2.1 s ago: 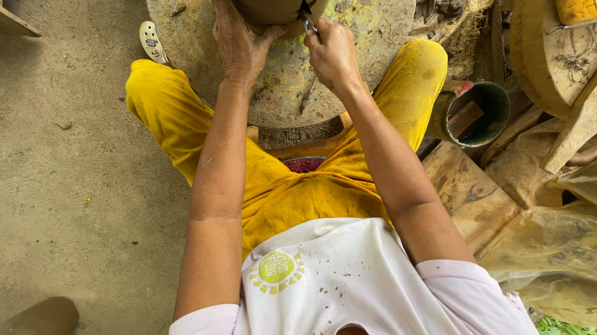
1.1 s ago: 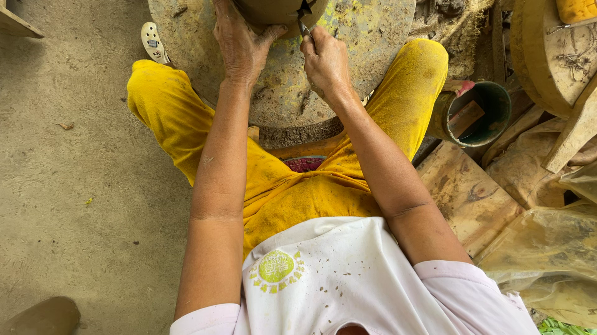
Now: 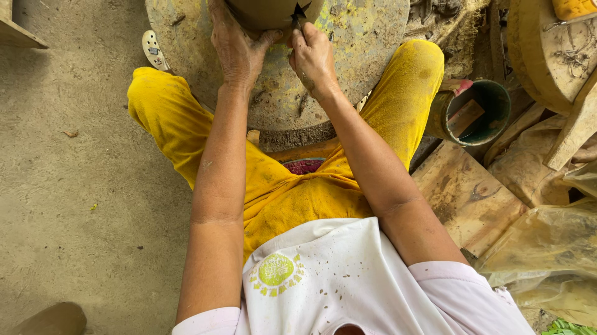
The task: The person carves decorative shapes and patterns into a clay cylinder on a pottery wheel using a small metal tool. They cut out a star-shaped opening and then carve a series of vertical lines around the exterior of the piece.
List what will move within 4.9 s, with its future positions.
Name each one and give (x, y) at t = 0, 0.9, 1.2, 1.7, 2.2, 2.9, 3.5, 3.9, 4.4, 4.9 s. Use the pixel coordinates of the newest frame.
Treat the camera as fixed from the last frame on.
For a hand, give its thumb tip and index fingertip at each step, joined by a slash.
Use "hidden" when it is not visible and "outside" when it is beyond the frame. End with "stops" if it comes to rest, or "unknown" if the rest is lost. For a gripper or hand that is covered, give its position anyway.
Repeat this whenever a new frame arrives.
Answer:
brown clay cylinder: (273, 13) (275, 15) (272, 16) (276, 19) (290, 13) (290, 13) (290, 13) (290, 13) (290, 13) (279, 14)
small metal carving knife: (298, 26) (295, 28) (291, 26) (298, 63) (342, 60) (351, 64) (320, 68) (310, 51) (309, 33) (310, 24)
round pottery wheel: (278, 62) (278, 62) (278, 62) (278, 62) (278, 62) (278, 62) (289, 57) stops
left hand: (278, 34)/outside (280, 32)/outside (280, 31)/outside (276, 30)/outside (297, 60)/(306, 48) (259, 66)/(250, 61) (269, 88)/(236, 57) (272, 94)/(247, 63) (277, 57)/(225, 12) (281, 46)/(224, 20)
right hand: (299, 32)/(295, 45) (299, 34)/(292, 46) (293, 28)/(287, 39) (302, 69)/(292, 60) (345, 68)/(340, 77) (354, 70)/(348, 80) (322, 74)/(321, 82) (312, 58)/(310, 69) (312, 41)/(310, 54) (315, 33)/(312, 46)

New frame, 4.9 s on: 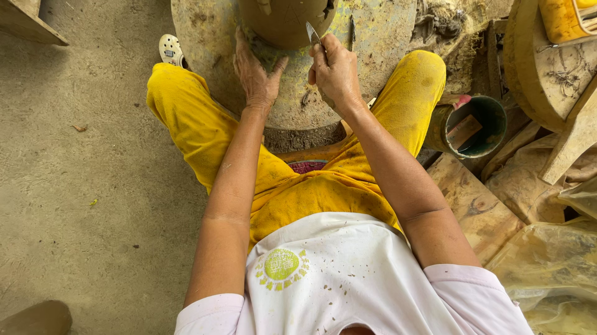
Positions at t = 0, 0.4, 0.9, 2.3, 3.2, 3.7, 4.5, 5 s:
brown clay cylinder: (287, 20) (281, 19) (283, 18) (284, 17) (274, 20) stops
small metal carving knife: (314, 37) (313, 33) (318, 27) (318, 25) (317, 24) (313, 20) stops
left hand: (287, 57)/(236, 30) (292, 43)/outside (294, 47)/(226, 1) (295, 45)/(231, 1) (289, 51)/outside (289, 46)/outside (291, 44)/outside (296, 45)/outside
right hand: (318, 45)/(315, 57) (318, 40)/(317, 50) (323, 34)/(322, 49) (323, 32)/(320, 46) (322, 27)/(320, 42) (317, 24)/(315, 40) (308, 20)/(303, 31) (311, 27)/(307, 35)

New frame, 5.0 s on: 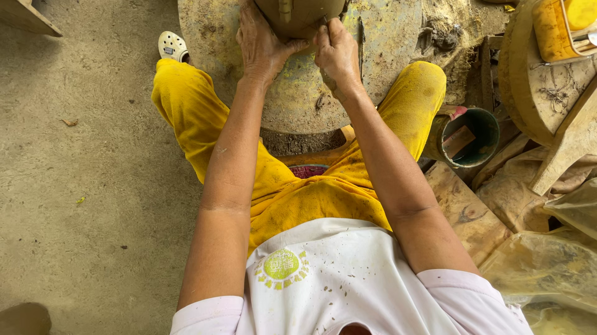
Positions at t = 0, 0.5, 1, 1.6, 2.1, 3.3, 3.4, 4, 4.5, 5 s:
brown clay cylinder: (298, 17) (302, 21) (301, 21) (302, 22) (300, 24) (297, 29) (295, 29) (298, 23) stops
small metal carving knife: (326, 21) (325, 37) (324, 31) (325, 29) (323, 26) (322, 25) (321, 24) (323, 37) (320, 58) (325, 46)
left hand: (308, 45)/outside (307, 43)/outside (309, 42)/outside (310, 42)/(252, 0) (310, 41)/(255, 1) (307, 41)/(265, 5) (306, 40)/(268, 7) (309, 43)/(251, 1) (296, 47)/outside (298, 45)/outside
right hand: (324, 28)/(320, 36) (331, 49)/(335, 58) (329, 45)/(333, 52) (338, 50)/(335, 51) (334, 45)/(332, 47) (338, 43)/(333, 48) (337, 41)/(335, 39) (335, 54)/(335, 63) (326, 65)/(324, 69) (331, 43)/(325, 54)

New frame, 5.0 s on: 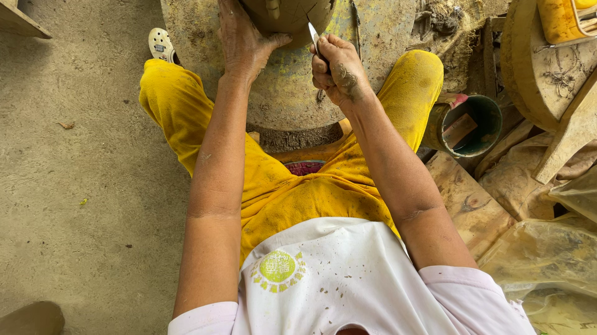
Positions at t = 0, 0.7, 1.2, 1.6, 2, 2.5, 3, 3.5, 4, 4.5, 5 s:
brown clay cylinder: (287, 18) (287, 17) (285, 17) (285, 17) (286, 16) (289, 13) (288, 15) (287, 11) (288, 8) (283, 10) (279, 9)
small metal carving knife: (315, 40) (314, 38) (313, 35) (311, 33) (307, 28) (310, 30) (307, 29) (306, 27) (311, 27) (317, 32) (316, 24)
right hand: (321, 37)/(315, 49) (322, 37)/(315, 46) (320, 33)/(315, 44) (317, 29)/(312, 40) (314, 23)/(308, 34) (316, 25)/(310, 35) (313, 24)/(307, 34) (312, 20)/(304, 31) (317, 25)/(310, 33) (323, 34)/(320, 47) (322, 28)/(322, 43)

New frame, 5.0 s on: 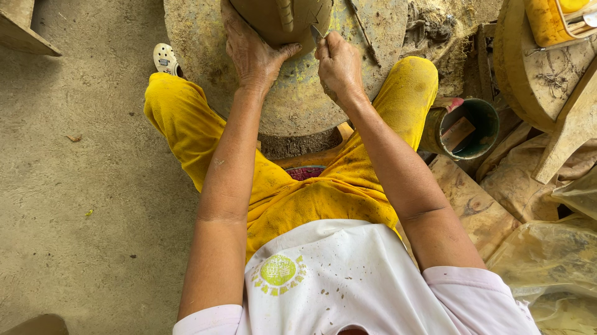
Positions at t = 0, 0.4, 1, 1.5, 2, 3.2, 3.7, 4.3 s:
right hand: (323, 39)/(323, 53) (324, 37)/(323, 50) (322, 31)/(321, 48) (320, 33)/(317, 44) (313, 30)/(309, 42) (314, 41)/(319, 53) (313, 42)/(319, 54) (316, 38)/(317, 48)

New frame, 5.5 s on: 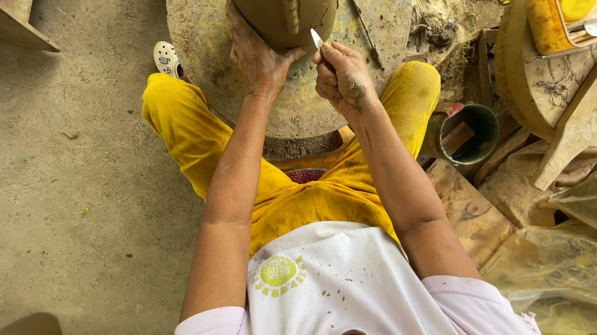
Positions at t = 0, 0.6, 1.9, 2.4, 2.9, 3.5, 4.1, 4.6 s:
small metal carving knife: (319, 44) (319, 44) (321, 42) (320, 43) (317, 40) (313, 34) (313, 34) (307, 33)
left hand: (303, 50)/(231, 10) (302, 52)/(235, 7) (304, 52)/(235, 4) (297, 55)/outside (300, 55)/outside (303, 53)/(232, 1) (303, 53)/outside (302, 51)/(232, 0)
right hand: (325, 44)/(320, 60) (325, 42)/(318, 56) (327, 42)/(320, 54) (327, 42)/(319, 54) (323, 38)/(318, 51) (320, 30)/(314, 42) (322, 33)/(315, 44) (314, 29)/(308, 42)

